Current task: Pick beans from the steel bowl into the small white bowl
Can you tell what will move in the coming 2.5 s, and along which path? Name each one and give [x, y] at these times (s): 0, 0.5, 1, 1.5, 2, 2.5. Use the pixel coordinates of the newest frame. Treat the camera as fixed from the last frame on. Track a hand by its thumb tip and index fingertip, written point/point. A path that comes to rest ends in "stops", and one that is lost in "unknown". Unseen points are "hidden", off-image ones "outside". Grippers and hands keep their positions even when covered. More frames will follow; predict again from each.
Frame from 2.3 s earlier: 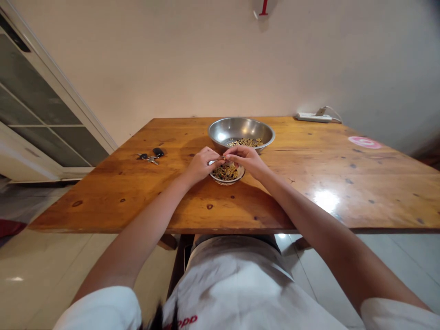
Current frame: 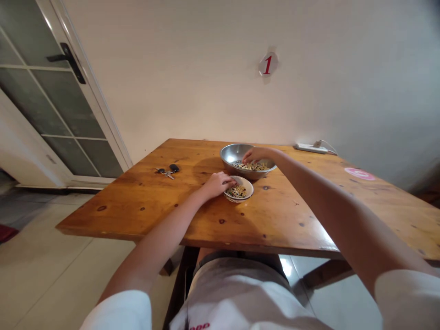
small bean: hidden [241, 157] [242, 176] [242, 177] [243, 179] [245, 180]
right hand: [244, 165]/[242, 164] [245, 160]/[239, 158] [246, 176]/[243, 173] [246, 177]/[242, 176] [247, 178]/[243, 180] [246, 183]/[245, 181]

